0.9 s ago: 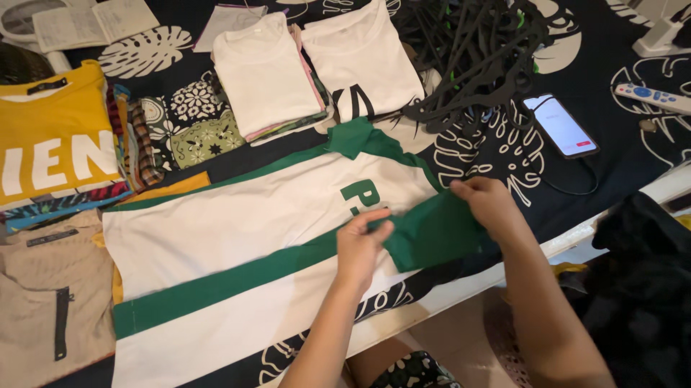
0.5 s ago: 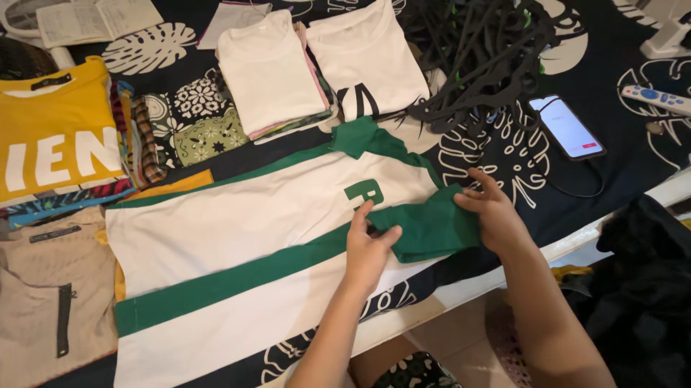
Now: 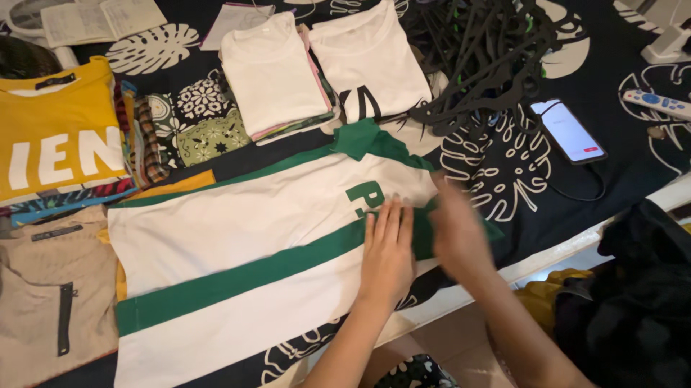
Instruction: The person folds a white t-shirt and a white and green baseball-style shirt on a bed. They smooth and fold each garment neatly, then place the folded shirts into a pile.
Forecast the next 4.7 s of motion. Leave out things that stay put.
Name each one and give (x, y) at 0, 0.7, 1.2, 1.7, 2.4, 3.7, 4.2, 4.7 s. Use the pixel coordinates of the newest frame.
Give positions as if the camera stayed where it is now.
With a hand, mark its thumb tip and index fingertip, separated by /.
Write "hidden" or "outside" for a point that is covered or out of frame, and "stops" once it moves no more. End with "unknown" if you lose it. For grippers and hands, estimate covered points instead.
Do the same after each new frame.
white and green baseball-style shirt: (296, 248) (302, 248) (312, 244) (311, 245) (283, 252) (305, 272) (303, 278) (307, 279)
left hand: (403, 246)/(400, 204) (219, 242)/(175, 229) (162, 205)/(151, 189) (147, 198)/(133, 199) (99, 285)/(84, 265) (305, 230)/(285, 213) (282, 224)/(271, 224) (130, 331)/(103, 342)
right hand: (438, 216)/(437, 180) (351, 202)/(324, 179) (325, 141)/(321, 130) (300, 175)/(293, 148) (442, 159)/(447, 141) (431, 172)/(434, 168) (458, 150)/(452, 145) (329, 303)/(324, 287)

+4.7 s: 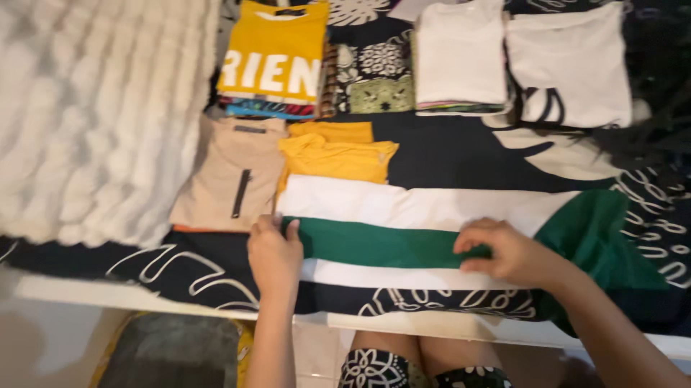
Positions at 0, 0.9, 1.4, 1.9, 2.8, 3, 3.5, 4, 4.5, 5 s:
white and green baseball-style shirt: (448, 241) (440, 243) (435, 242) (428, 243) (442, 235) (442, 231) (449, 229) (439, 233) stops
left hand: (294, 223)/(275, 222) (342, 194)/(337, 180) (395, 220)/(379, 188) (530, 254)/(528, 216) (587, 332)/(582, 286) (586, 296)/(603, 278) (550, 201)/(549, 206) (544, 214)/(523, 182) (542, 223)/(496, 174) (532, 225)/(518, 172)
right hand: (460, 271)/(460, 255) (405, 213)/(404, 190) (415, 223)/(423, 192) (612, 198)/(616, 196) (614, 305)/(609, 257) (633, 282)/(621, 253) (664, 209)/(638, 184) (623, 185)/(609, 192) (630, 189)/(626, 194) (623, 196)/(637, 189)

